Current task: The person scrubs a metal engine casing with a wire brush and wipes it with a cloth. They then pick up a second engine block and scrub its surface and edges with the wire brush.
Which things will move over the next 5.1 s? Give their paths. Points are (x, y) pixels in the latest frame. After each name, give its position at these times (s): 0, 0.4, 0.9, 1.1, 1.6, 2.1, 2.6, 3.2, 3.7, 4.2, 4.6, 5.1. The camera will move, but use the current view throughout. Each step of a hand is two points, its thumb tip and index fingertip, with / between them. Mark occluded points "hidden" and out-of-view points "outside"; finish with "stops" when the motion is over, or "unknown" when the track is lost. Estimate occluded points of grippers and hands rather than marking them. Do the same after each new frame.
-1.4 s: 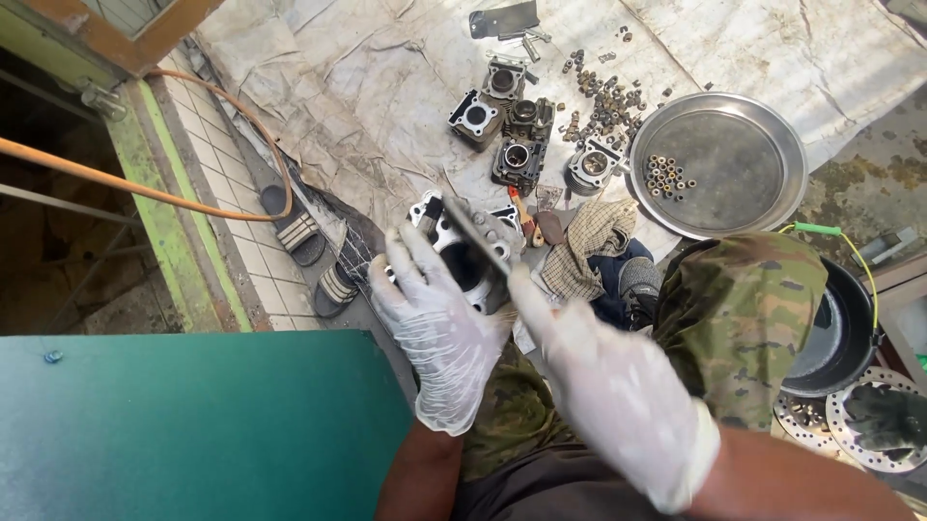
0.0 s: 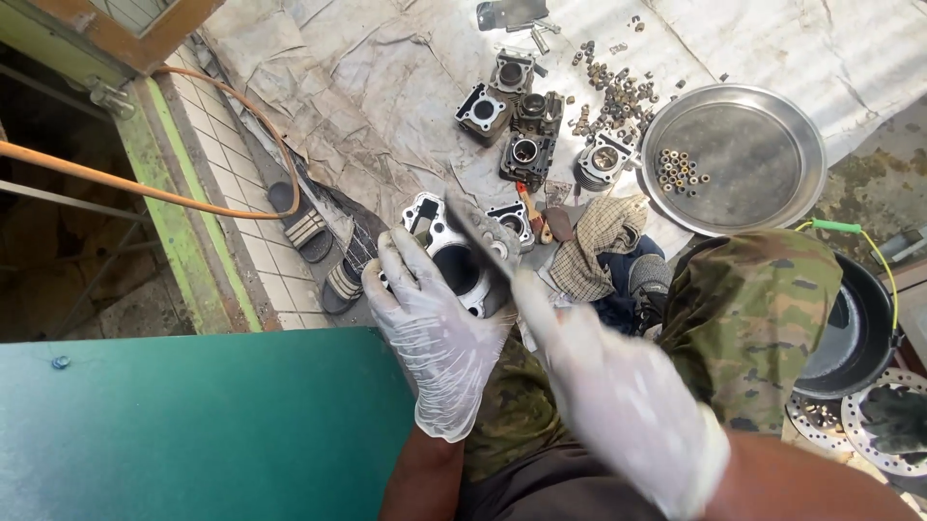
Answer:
silver engine cylinder block: (455, 263) (467, 265) (472, 265) (471, 264) (472, 264) (472, 264) (464, 273) (423, 284) (417, 287) (430, 286) (435, 307) (439, 319)
wire brush with orange handle: (485, 243) (505, 275) (494, 213) (503, 236) (495, 249) (488, 213) (522, 180) (503, 299) (513, 305) (545, 331) (561, 320) (544, 332)
left hand: (522, 282)/(397, 232) (541, 281)/(412, 232) (532, 280)/(415, 234) (534, 277)/(418, 234) (537, 274)/(418, 231) (535, 277)/(415, 235) (510, 296)/(399, 240) (482, 351)/(357, 239) (412, 301)/(346, 274) (406, 295)/(354, 251) (410, 306)/(385, 244) (391, 343)/(402, 271)
right hand: (564, 342)/(527, 266) (585, 357)/(537, 283) (570, 333)/(535, 250) (579, 345)/(538, 266) (580, 342)/(535, 261) (573, 329)/(523, 242) (577, 260)/(551, 192) (595, 391)/(564, 328) (594, 391)/(565, 330) (632, 402)/(598, 337) (651, 391)/(621, 334) (630, 396)/(601, 345)

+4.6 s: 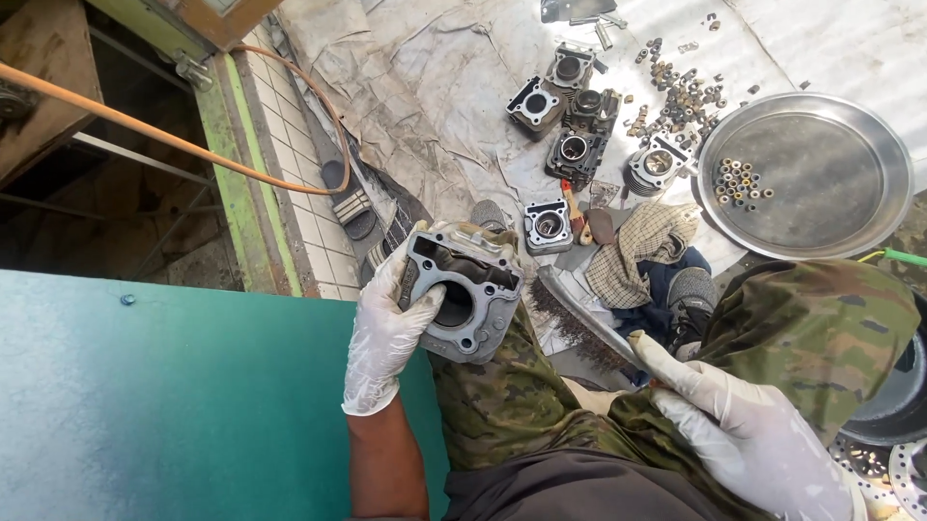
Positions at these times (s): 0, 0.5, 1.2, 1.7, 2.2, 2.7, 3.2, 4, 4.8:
silver engine cylinder block: (461, 292) (463, 305) (445, 319) (461, 316) (449, 315) (459, 325) (468, 315) (491, 322) (421, 267)
wire brush with orange handle: (584, 321) (557, 294) (493, 340) (530, 341) (478, 304) (487, 347) (467, 269) (539, 220) (617, 223)
left hand: (436, 289)/(421, 228) (416, 322)/(433, 255) (422, 324)/(407, 264) (488, 362)/(415, 263) (456, 357)/(392, 274) (503, 367)/(394, 298) (513, 358)/(406, 278) (529, 377)/(438, 281) (473, 283)/(355, 228)
right hand: (668, 404)/(644, 342) (646, 406)/(622, 351) (626, 427)/(602, 368) (652, 430)/(624, 371) (619, 417)/(590, 360) (640, 437)/(602, 378) (620, 388)/(578, 329) (648, 339)/(627, 281) (637, 275)/(628, 255)

